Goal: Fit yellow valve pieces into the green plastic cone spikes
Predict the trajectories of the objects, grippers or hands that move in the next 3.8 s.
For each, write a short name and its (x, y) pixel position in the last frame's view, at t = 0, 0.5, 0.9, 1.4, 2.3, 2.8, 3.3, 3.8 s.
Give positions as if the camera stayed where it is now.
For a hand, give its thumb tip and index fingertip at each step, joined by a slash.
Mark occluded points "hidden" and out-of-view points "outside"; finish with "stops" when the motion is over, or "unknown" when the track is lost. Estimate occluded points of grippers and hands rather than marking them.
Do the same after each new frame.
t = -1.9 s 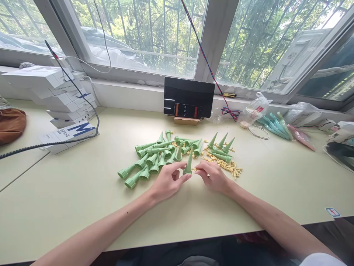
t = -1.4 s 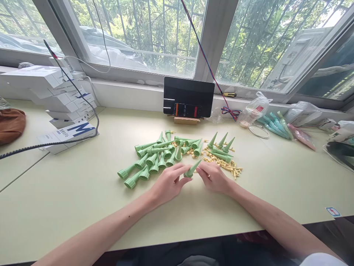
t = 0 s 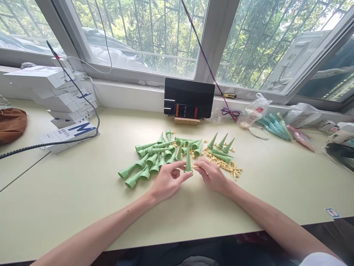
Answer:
green plastic cone spike: (189, 161) (189, 169) (189, 163) (186, 159) (190, 163) (192, 170) (193, 170) (187, 159)
left hand: (192, 173)/(191, 166) (190, 172)/(194, 166) (192, 172)/(192, 165) (191, 168)/(188, 166) (192, 175)/(190, 169) (191, 179)/(197, 171) (190, 175)/(196, 169) (192, 171)/(189, 168)
right hand: (197, 168)/(194, 170) (198, 170)/(200, 177) (198, 168)/(198, 173) (196, 169)/(193, 165) (198, 170)/(198, 175) (199, 169)/(204, 177) (198, 167)/(201, 175) (196, 167)/(192, 167)

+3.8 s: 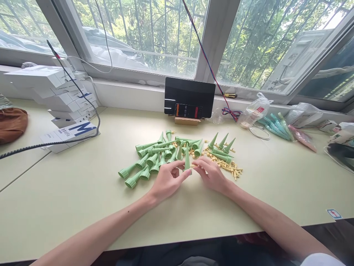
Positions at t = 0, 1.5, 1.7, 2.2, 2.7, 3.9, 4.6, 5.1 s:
green plastic cone spike: (187, 159) (190, 165) (190, 166) (189, 168) (187, 170) (184, 167) stops
yellow valve piece: (193, 166) (195, 167) (195, 169) (194, 168) (192, 167) (193, 169) (191, 177) (191, 177)
left hand: (192, 171)/(189, 168) (190, 171)/(194, 163) (191, 170)/(194, 164) (190, 172)/(192, 166) (190, 173)/(192, 167) (193, 172)/(196, 171) stops
right hand: (196, 167)/(192, 167) (197, 164)/(201, 175) (197, 164)/(204, 174) (196, 164)/(203, 177) (195, 166)/(203, 178) (194, 172)/(203, 181) (195, 180)/(189, 175) (195, 179)/(188, 175)

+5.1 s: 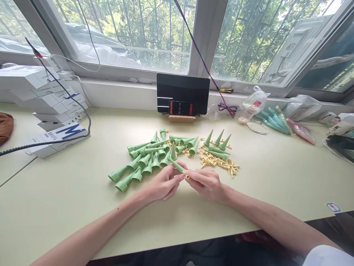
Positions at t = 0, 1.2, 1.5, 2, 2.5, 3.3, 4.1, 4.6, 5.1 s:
yellow valve piece: (187, 177) (186, 170) (185, 167) (188, 169) stops
small yellow valve insert: hidden hidden hidden hidden hidden hidden (200, 150) (193, 158) (195, 155)
left hand: (187, 174)/(188, 172) (185, 175)/(182, 166) (184, 174)/(182, 168) (185, 176)/(186, 175) (189, 193)/(191, 196) (192, 195)/(188, 200) (192, 191)/(187, 197) (184, 172)/(185, 168) (184, 171)/(185, 166)
right hand: (189, 180)/(183, 176) (188, 171)/(188, 175) (189, 168)/(187, 166) (207, 147)/(204, 145) (201, 150)/(197, 151) (200, 152)/(198, 155) (203, 150)/(202, 152) (195, 161)/(194, 162) (197, 157)/(196, 157)

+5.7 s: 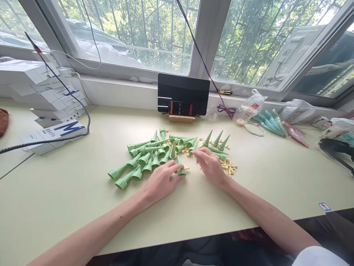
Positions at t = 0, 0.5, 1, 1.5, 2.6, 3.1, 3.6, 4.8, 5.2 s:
green plastic cone spike: (181, 167) (181, 170) (182, 171) (182, 168) (183, 162) (182, 161) (182, 160) (182, 160) (181, 157)
yellow valve piece: (186, 169) (188, 171) (188, 173) (188, 171) (190, 164) (189, 163) stops
small yellow valve insert: (193, 153) (194, 153) (194, 155) (193, 158) (197, 161) (197, 160) (194, 161) (190, 164) (190, 163)
left hand: (182, 176)/(185, 170) (184, 179)/(187, 173) (181, 179)/(186, 175) (181, 178)/(189, 174) (184, 173)/(184, 170) (183, 172)/(184, 168) (183, 172)/(185, 166) (183, 166)/(180, 166) (184, 168)/(181, 159)
right hand: (198, 156)/(190, 154) (198, 156)/(192, 155) (197, 157)/(194, 159) (195, 159)/(195, 160) (202, 160)/(198, 162) (201, 160)/(198, 163) (197, 164)/(193, 161) (195, 165)/(189, 164) (193, 165)/(189, 163)

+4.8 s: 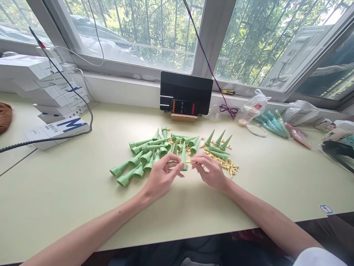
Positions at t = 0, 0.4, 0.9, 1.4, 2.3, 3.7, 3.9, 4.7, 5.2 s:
green plastic cone spike: (184, 159) (182, 156) (180, 160) (177, 163) stops
yellow valve piece: (189, 162) (189, 161) (186, 165) stops
left hand: (185, 165)/(182, 164) (185, 167)/(183, 158) (186, 169)/(187, 165) (184, 169)/(185, 170) stops
right hand: (197, 164)/(190, 163) (195, 164)/(190, 162) (191, 167)/(188, 165) (190, 168)/(186, 168) (190, 167)/(187, 167) (189, 167)/(190, 171) (189, 167)/(190, 171) (188, 169)/(187, 168) (188, 168)/(187, 168)

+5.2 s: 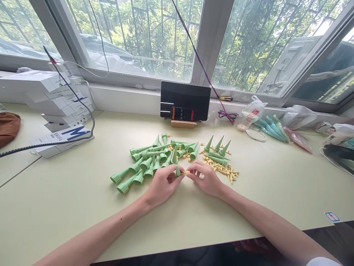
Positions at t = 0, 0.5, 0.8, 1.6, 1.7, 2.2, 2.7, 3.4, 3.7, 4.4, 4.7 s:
green plastic cone spike: (178, 170) (179, 172) (178, 170) (178, 170) (178, 170) (179, 172) (178, 171) (179, 177) stops

